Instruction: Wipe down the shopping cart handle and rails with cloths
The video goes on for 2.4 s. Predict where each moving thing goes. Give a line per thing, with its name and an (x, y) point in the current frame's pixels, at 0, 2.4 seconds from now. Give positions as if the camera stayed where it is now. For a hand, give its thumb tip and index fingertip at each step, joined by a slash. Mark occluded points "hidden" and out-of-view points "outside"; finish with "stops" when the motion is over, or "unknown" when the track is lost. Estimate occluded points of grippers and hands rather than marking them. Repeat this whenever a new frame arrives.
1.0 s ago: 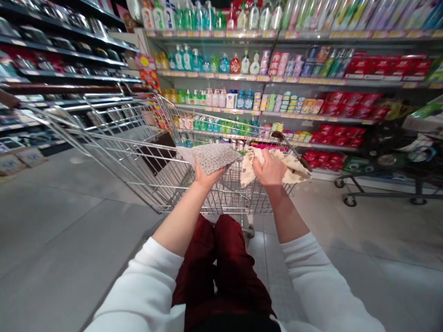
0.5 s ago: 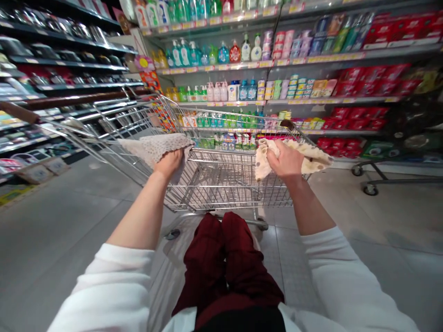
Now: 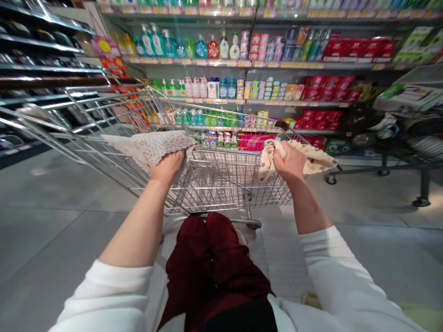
gray textured cloth: (152, 147) (168, 150)
cream patterned cloth: (298, 158) (254, 185)
left hand: (178, 149)/(180, 148) (194, 149)/(199, 144)
right hand: (276, 152)/(275, 152) (241, 192)/(243, 177)

